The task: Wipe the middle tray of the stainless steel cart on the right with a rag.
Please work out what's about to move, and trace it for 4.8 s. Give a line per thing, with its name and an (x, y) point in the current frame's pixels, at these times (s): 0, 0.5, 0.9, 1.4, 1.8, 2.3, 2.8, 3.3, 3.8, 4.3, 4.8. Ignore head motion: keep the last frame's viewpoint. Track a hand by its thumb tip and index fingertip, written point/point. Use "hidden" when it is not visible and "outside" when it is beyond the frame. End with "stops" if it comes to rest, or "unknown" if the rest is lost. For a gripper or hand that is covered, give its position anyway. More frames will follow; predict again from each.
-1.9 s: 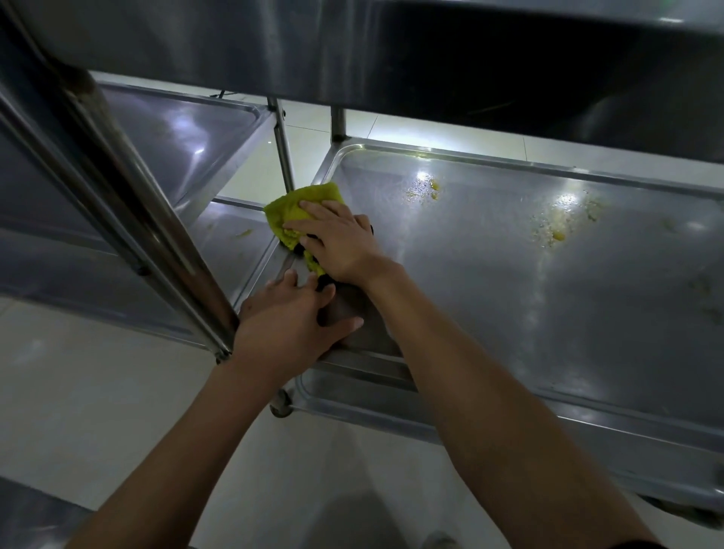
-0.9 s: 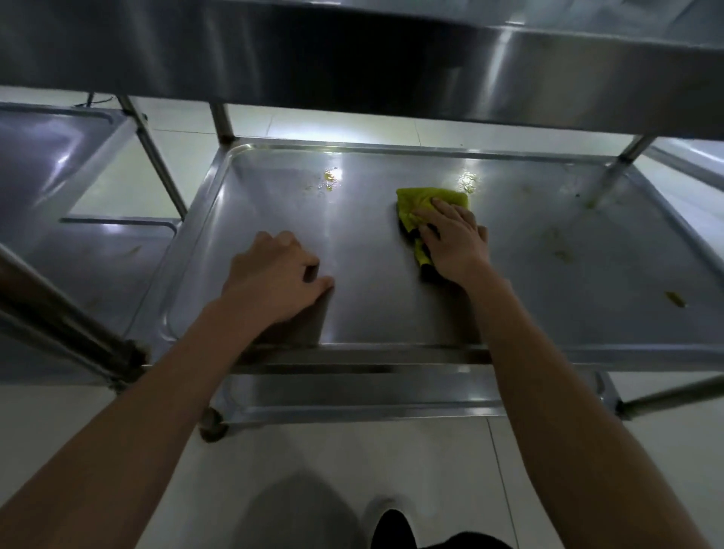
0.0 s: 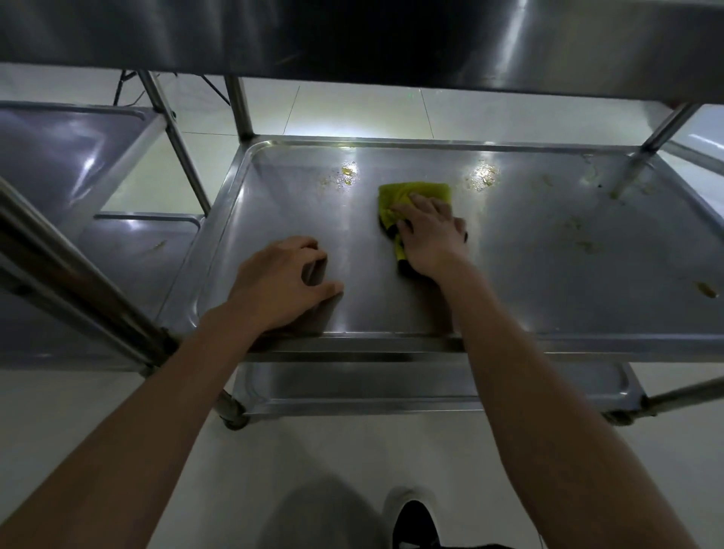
yellow-green rag with black trim: (412, 212) (384, 226) (419, 271) (422, 294) (454, 298) (497, 296) (500, 298) (533, 295) (595, 293) (701, 292) outside
left hand: (342, 284)/(323, 253) (344, 287)/(321, 269) (351, 296)/(334, 298) (361, 326)/(343, 335) (393, 320)/(395, 297) (438, 320)/(429, 315) (468, 325)/(458, 326) (467, 326)/(460, 323) (522, 327)/(515, 327) (583, 319)/(576, 314) (584, 319)/(574, 316)
right hand: (401, 220)/(393, 206) (378, 238)/(370, 224) (415, 287)/(404, 270) (418, 317)/(409, 289) (462, 326)/(447, 306) (492, 319)/(486, 300) (496, 322)/(485, 298) (538, 318)/(520, 295) (603, 315)/(583, 291) (718, 312)/(688, 292) outside

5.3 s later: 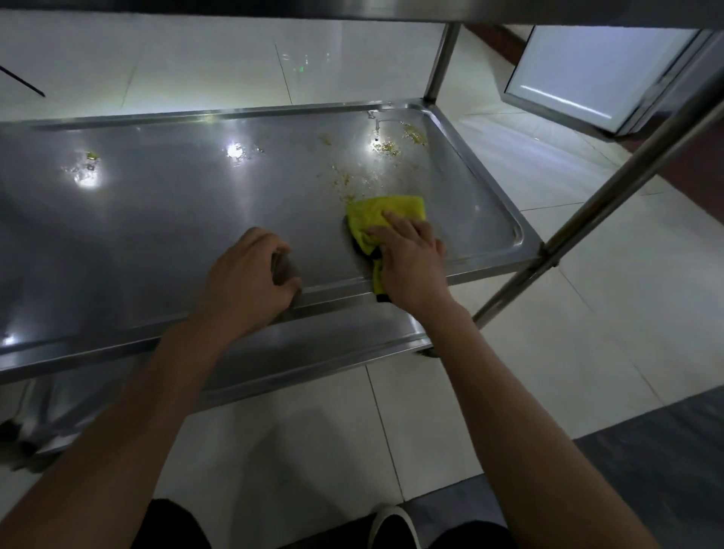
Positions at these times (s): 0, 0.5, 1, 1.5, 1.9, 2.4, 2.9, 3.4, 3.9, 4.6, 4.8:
yellow-green rag with black trim: (385, 228) (281, 224) (259, 212) (426, 182) (452, 179) (268, 180) (213, 181) (417, 151) (431, 169) (334, 236) (323, 246)
left hand: (301, 283)/(285, 260) (238, 273)/(220, 273) (244, 261)/(238, 260) (251, 257)/(243, 259) (260, 253)/(246, 257) (249, 260)/(232, 267) (247, 266)/(235, 267) (257, 256)/(234, 264) (261, 256)/(244, 263) (246, 282)/(240, 283) (236, 287)/(224, 297)
right hand: (386, 252)/(369, 230) (285, 249)/(265, 226) (266, 233)/(247, 215) (431, 194)/(419, 178) (449, 189)/(441, 174) (268, 197)/(252, 180) (222, 193)/(203, 182) (417, 162)/(409, 148) (430, 178)/(421, 162) (343, 252)/(324, 233) (330, 261)/(312, 244)

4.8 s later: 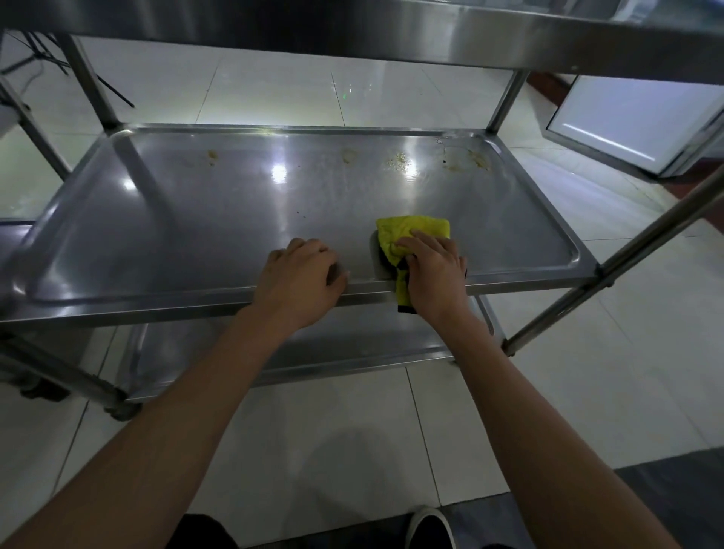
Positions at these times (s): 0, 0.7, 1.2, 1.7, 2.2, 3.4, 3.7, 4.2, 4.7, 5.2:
yellow-green rag with black trim: (411, 246) (399, 250) (417, 231) (482, 267) outside outside outside outside outside outside
left hand: (342, 271)/(329, 279) (342, 273)/(334, 270) (363, 251)/(357, 233) (397, 276)/(387, 245) outside outside outside outside outside outside
right hand: (416, 259)/(400, 243) (402, 264)/(394, 242) (424, 249)/(415, 227) (493, 288)/(482, 259) outside outside outside outside outside outside

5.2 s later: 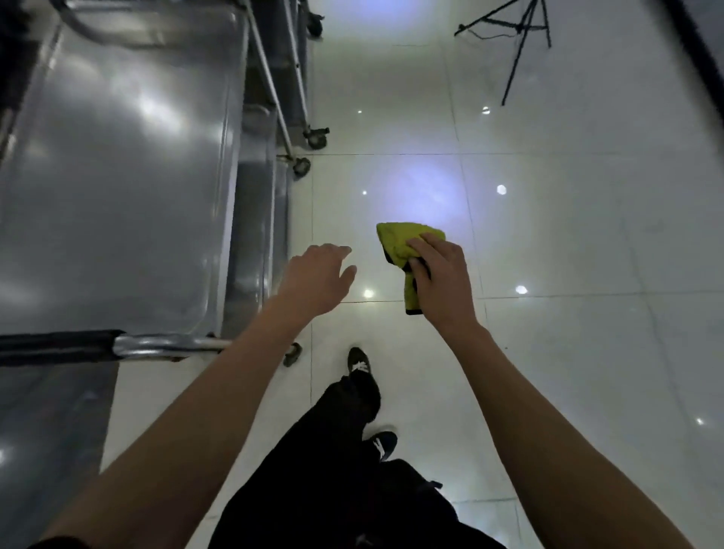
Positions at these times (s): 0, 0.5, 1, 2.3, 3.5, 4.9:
yellow-green rag with black trim: (409, 251) (343, 180) (302, 186) (246, 295) (243, 333) (249, 333)
left hand: (351, 265)/(346, 246) (308, 218)/(297, 212) (294, 228)/(284, 230) (274, 316)/(263, 319) (281, 334)/(271, 333) (286, 332)/(277, 330)
right hand: (422, 262)/(413, 246) (358, 183)/(344, 177) (312, 181)/(300, 182) (252, 291)/(239, 292) (253, 331)/(240, 339) (259, 331)/(248, 337)

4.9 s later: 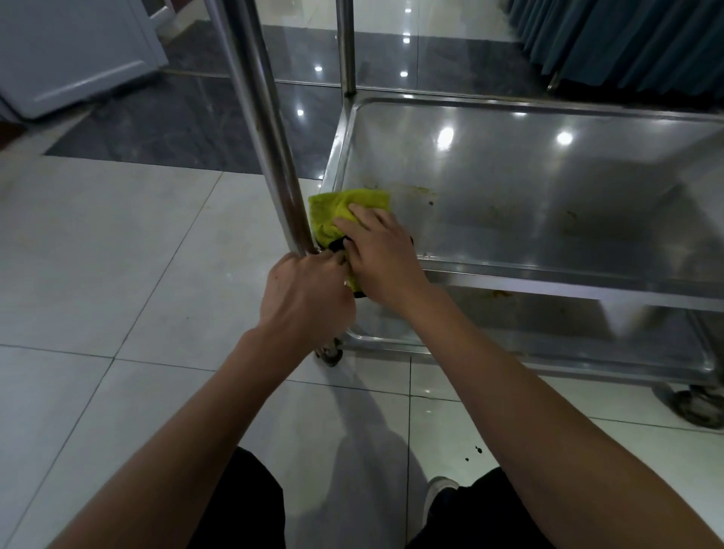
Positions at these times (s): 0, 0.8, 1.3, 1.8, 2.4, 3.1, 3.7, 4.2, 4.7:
yellow-green rag with black trim: (348, 223) (462, 228) (571, 234) (550, 229) (378, 195) (388, 186) (532, 199) (611, 207) (486, 181)
left hand: (332, 283)/(344, 273) (425, 266)/(415, 276) (432, 276)/(416, 286) (410, 290)/(426, 267) (336, 276)/(350, 268) (344, 255)/(346, 261) (465, 235)/(440, 235) (469, 239)/(439, 253) (395, 227)/(366, 245)
right hand: (349, 240)/(341, 225) (466, 247)/(457, 228) (575, 253)/(566, 230) (544, 246)/(532, 228) (370, 209)/(360, 192) (385, 199)/(373, 182) (528, 213)/(518, 195) (604, 220)/(597, 198) (474, 192)/(464, 178)

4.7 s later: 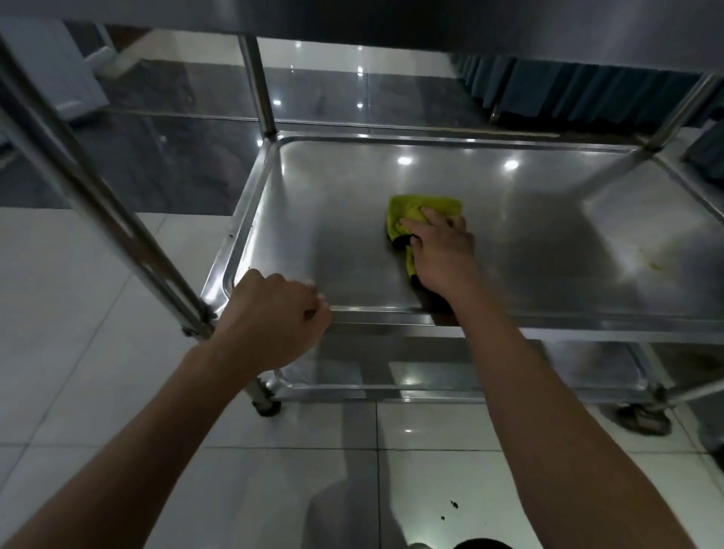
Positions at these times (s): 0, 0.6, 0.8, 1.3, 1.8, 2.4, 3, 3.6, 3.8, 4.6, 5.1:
yellow-green rag with black trim: (423, 225) (251, 212) (256, 214) (404, 219) (514, 251) (573, 306) (584, 290) (569, 285) (604, 283) outside (713, 271)
left hand: (323, 290)/(292, 312) (300, 302)/(311, 294) (307, 302)/(316, 290) (323, 305)/(317, 307) (324, 312)/(299, 328) (483, 337)/(459, 338) (577, 325)/(552, 330) (569, 320)/(547, 336) (579, 316)/(553, 336) (629, 318)/(622, 338) (629, 316)/(609, 331)
right hand: (413, 237)/(402, 223) (252, 228)/(233, 218) (261, 227)/(242, 216) (402, 231)/(389, 217) (514, 260)/(501, 243) (600, 319)/(581, 296) (593, 307)/(575, 290) (572, 301)/(549, 277) (610, 299)/(587, 276) outside (712, 283)/(689, 259)

